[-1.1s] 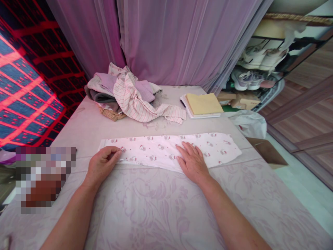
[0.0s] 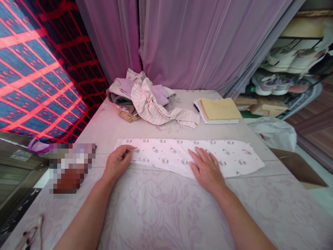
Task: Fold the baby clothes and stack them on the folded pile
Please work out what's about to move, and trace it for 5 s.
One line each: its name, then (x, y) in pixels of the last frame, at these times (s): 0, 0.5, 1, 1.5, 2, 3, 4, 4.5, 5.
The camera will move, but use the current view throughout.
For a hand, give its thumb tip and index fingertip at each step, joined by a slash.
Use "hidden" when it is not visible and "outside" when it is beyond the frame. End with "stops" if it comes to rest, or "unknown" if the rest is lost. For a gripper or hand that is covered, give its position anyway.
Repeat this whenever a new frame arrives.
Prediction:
white patterned baby pants: (186, 156) (186, 156) (186, 156) (188, 158) (185, 159) (186, 159) (187, 159) (188, 160) (194, 160)
left hand: (130, 153)/(133, 150) (121, 148)/(120, 142) (120, 148)/(118, 149) (119, 147)/(114, 141) (119, 148)/(118, 143) (119, 148)/(118, 142) (117, 148)/(116, 141) (119, 144)/(119, 137) (113, 142)/(124, 138)
right hand: (192, 162)/(189, 152) (192, 162)/(189, 152) (192, 162)/(189, 152) (157, 164)/(152, 164) (146, 167)/(141, 168) (143, 161)/(139, 159) (146, 163)/(140, 163) (126, 147)/(125, 142) (142, 146)/(141, 140)

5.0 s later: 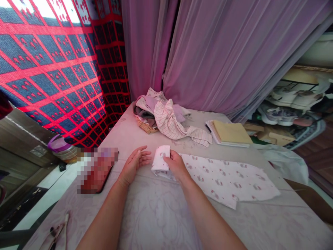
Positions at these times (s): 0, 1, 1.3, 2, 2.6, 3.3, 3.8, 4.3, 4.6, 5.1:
white patterned baby pants: (213, 176) (216, 178) (216, 179) (222, 176) (217, 173) (220, 174) (221, 173) (221, 176) stops
left hand: (142, 150)/(147, 147) (147, 154)/(148, 149) stops
right hand: (162, 156)/(160, 151) (209, 171)/(210, 161) (209, 171)/(211, 162) (196, 153)/(199, 141) (188, 158)/(192, 146) (201, 171)/(206, 159) (204, 172)/(209, 159) (187, 172)/(185, 164) (184, 157)/(179, 153) (175, 147)/(175, 150)

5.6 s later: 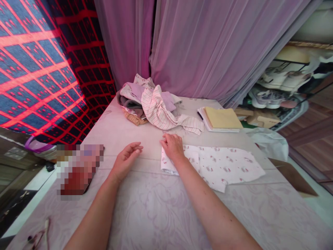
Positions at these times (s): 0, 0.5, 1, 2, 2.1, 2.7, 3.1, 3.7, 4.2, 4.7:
left hand: (141, 149)/(142, 144) (163, 173)/(168, 172) (160, 168)/(162, 167) (159, 166)/(164, 166) (159, 169)/(165, 165) (159, 165)/(165, 165) (160, 167)/(163, 166) (163, 161)/(162, 160) (169, 158)/(168, 147) (170, 159)/(169, 147)
right hand: (161, 140)/(162, 137) (160, 139)/(163, 131) (160, 138)/(163, 132) (168, 165)/(166, 166) (168, 165)/(166, 166) (168, 168)/(164, 168) (166, 171)/(163, 172) (177, 166)/(178, 152) (202, 157)/(197, 153) (191, 158)/(195, 146)

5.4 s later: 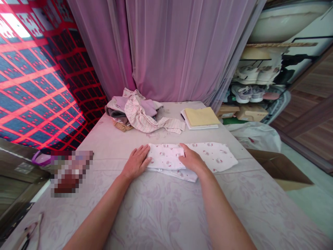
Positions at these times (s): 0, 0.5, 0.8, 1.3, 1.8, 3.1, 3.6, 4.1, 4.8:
left hand: (149, 158)/(150, 147) (153, 161)/(152, 152) (148, 149)/(150, 143) (152, 148)/(153, 147) (155, 148)/(149, 147) (142, 169)/(145, 166) (149, 182)/(152, 165) stops
right hand: (181, 157)/(180, 145) (181, 160)/(182, 147) (181, 161)/(181, 148) (181, 160)/(180, 148) (179, 159)/(177, 148) (157, 162)/(152, 158) (153, 155)/(149, 149) (148, 154)/(146, 148) (147, 143)/(149, 137)

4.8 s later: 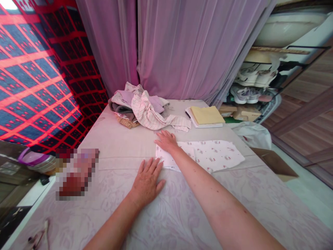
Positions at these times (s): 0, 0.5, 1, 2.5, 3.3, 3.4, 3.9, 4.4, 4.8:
white patterned baby pants: (199, 155) (198, 154) (201, 155) (219, 154) (210, 153) (199, 150) (192, 156) (191, 157) (189, 158)
left hand: (162, 180)/(163, 164) (161, 179)/(163, 163) (154, 158)/(153, 155) (205, 158)/(203, 149) (197, 155)/(194, 156) (185, 155)/(182, 154) (186, 153)/(182, 144) (187, 154)/(183, 145) (185, 154)/(180, 146)
right hand: (155, 140)/(156, 134) (162, 155)/(164, 145) (179, 162)/(179, 151) (237, 150)/(228, 143) (223, 147)/(222, 144) (214, 147)/(215, 140) (190, 152)/(186, 143) (190, 153)/(187, 144) (195, 150)/(192, 143)

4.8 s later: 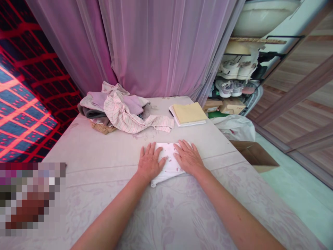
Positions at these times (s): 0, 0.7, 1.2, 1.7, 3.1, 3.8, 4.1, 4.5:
white patterned baby pants: (170, 162) (169, 161) (169, 161) (169, 161) (173, 160) (150, 149) (137, 143) (152, 160)
left hand: (164, 159)/(161, 149) (154, 186)/(150, 185) (150, 185)/(151, 188) (145, 182)/(149, 181) (156, 156)/(151, 158) (147, 136)/(145, 133) (161, 154)/(160, 148) (143, 158)/(143, 148)
right hand: (175, 153)/(174, 145) (175, 153)/(174, 145) (175, 153)/(174, 145) (175, 153)/(174, 145) (192, 144)/(188, 139) (200, 141)/(198, 140) (198, 142)/(196, 141) (187, 146)/(183, 145)

